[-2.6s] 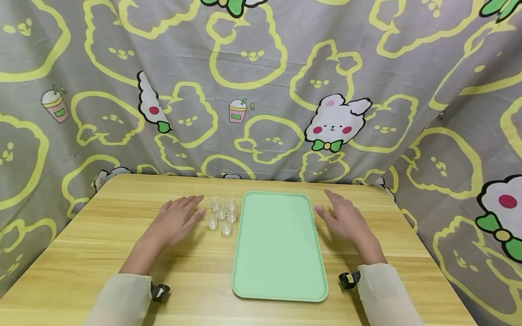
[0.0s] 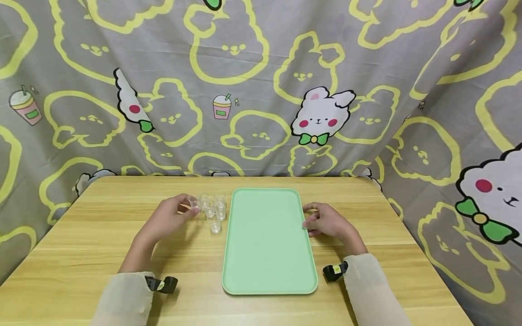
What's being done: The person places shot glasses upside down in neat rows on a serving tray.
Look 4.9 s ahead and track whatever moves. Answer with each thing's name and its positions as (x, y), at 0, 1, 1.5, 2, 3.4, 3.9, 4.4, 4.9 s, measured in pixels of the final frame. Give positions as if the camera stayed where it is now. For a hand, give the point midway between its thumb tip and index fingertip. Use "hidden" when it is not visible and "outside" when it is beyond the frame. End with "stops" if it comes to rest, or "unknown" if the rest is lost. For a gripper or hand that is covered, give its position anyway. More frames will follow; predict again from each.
clear shot glass: (195, 206) (233, 181) (249, 180) (249, 187) (245, 203) (246, 206) stops
left hand: (197, 207) (234, 184) (249, 185) (251, 189) (250, 202) (249, 205) (247, 201) (222, 187)

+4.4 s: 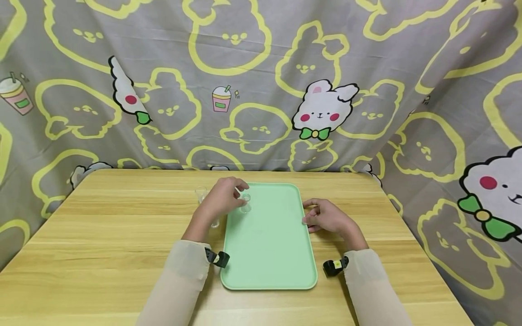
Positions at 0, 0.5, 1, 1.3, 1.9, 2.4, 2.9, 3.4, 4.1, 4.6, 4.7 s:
clear shot glass: (201, 195) (201, 195) (201, 195) (201, 195) (201, 195) (201, 196) (193, 189) (189, 171) (216, 164) (235, 165) (241, 165)
left hand: (247, 197) (222, 182) (195, 181) (193, 187) (199, 194) (202, 197) (195, 190) (193, 173) (217, 165) (238, 167) (242, 168)

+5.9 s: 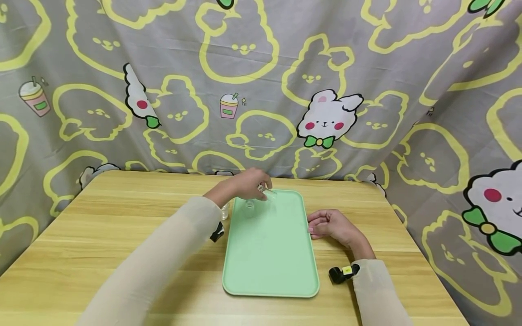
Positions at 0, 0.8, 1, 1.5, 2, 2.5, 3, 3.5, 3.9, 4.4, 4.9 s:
clear shot glass: (268, 193) (267, 201) (267, 203) (266, 207) stops
left hand: (269, 196) (272, 201) (270, 204) (267, 209) (266, 210) (259, 199) (236, 189) (212, 191) (205, 199) (207, 209) (208, 214)

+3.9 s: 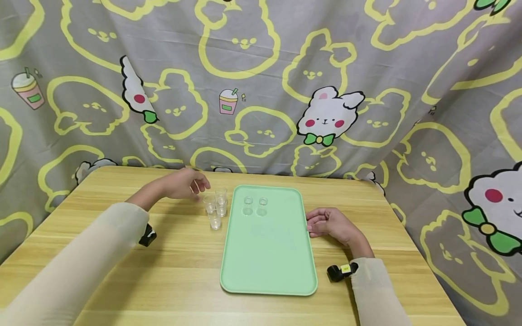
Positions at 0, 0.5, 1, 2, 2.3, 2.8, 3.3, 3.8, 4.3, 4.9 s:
clear shot glass: (210, 205) (210, 205) (210, 204) (207, 199) (205, 188) (214, 172) (230, 169) (251, 172) (264, 178) (278, 183)
left hand: (203, 196) (206, 207) (206, 211) (207, 204) (206, 194) (215, 181) (231, 176) (249, 178) (264, 182) (280, 187)

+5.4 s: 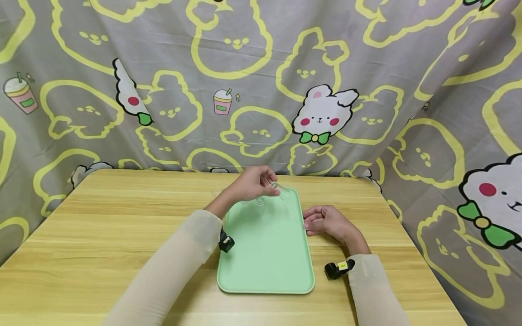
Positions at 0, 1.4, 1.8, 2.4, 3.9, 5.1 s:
clear shot glass: (278, 189) (274, 205) stops
left hand: (278, 189) (278, 203) (277, 205) (277, 204) (216, 183) (215, 199)

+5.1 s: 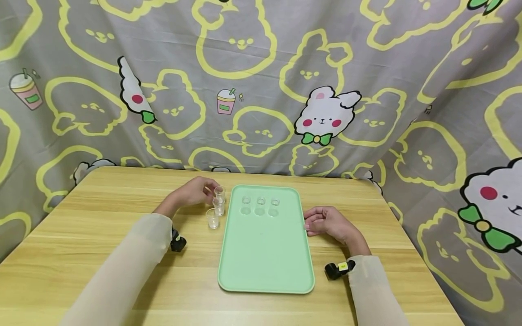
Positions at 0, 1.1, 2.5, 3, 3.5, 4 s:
clear shot glass: (219, 195) (213, 180) (226, 179) (232, 186) (238, 193) (244, 200)
left hand: (216, 198) (216, 182) (229, 184) (234, 191) (238, 197) (241, 204)

